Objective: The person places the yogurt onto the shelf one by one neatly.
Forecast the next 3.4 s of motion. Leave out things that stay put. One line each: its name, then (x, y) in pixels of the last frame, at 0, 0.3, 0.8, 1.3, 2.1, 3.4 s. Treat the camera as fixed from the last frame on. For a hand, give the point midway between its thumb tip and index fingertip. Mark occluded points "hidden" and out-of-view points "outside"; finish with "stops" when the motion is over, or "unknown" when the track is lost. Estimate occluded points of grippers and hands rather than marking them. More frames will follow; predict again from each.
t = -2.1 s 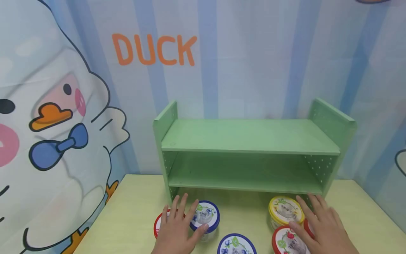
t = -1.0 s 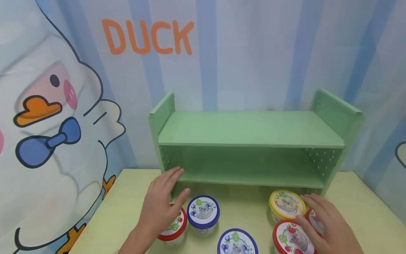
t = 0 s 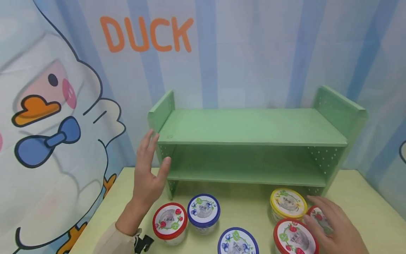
left hand: (166, 145) (156, 136) (151, 124) (154, 117) (157, 107) (160, 105)
right hand: (296, 200) (297, 201) (303, 200) (305, 202) (322, 200) (336, 217)

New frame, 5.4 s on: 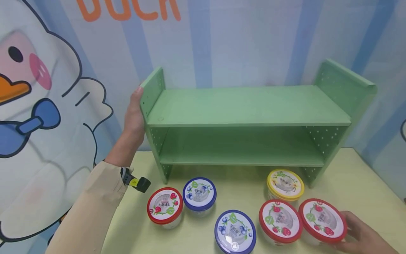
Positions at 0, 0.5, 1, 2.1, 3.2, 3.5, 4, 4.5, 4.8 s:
strawberry yogurt cup with red lid: (321, 221) (320, 228) (320, 229) (325, 214) (324, 193) (320, 190) (309, 185) (294, 179) (286, 177)

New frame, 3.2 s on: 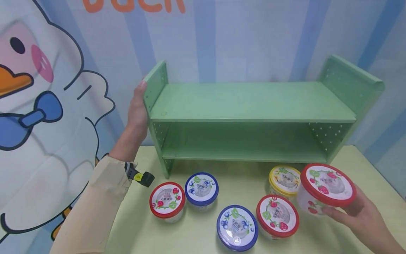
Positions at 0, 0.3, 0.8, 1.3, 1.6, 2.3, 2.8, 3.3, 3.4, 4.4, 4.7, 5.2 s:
strawberry yogurt cup with red lid: (326, 190) (322, 186) (312, 182) (297, 176) (289, 173) (277, 168) (268, 162) (256, 155) (255, 154) (241, 146) (240, 145) (239, 140)
right hand: (316, 184) (312, 184) (302, 180) (288, 174) (280, 172) (270, 166) (262, 160) (252, 154) (251, 154) (237, 148) (236, 146) (236, 141)

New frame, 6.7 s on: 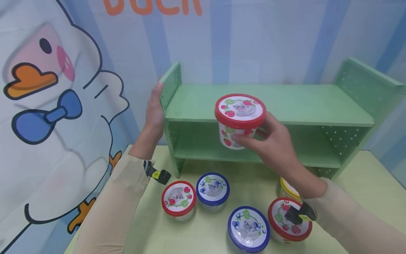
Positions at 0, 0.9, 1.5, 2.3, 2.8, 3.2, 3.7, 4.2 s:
strawberry yogurt cup with red lid: (240, 121) (233, 109) (228, 104) (217, 98) (213, 96) (211, 95) (208, 95) (207, 95)
right hand: (237, 124) (231, 113) (225, 108) (215, 102) unknown

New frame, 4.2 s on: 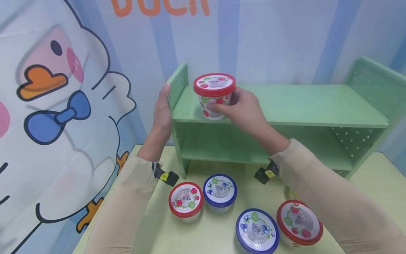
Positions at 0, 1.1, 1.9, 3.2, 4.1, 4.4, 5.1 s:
right hand: (212, 101) (217, 99) (231, 103) (242, 122) (260, 136) (270, 145) (279, 160)

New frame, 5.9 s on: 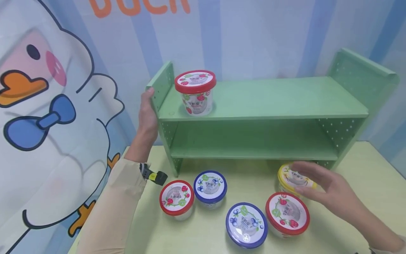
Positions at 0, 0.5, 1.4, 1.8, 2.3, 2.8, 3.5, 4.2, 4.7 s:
right hand: (286, 173) (286, 187) (293, 194) (296, 197) (298, 200) (293, 208) (289, 213) (288, 213) (286, 215)

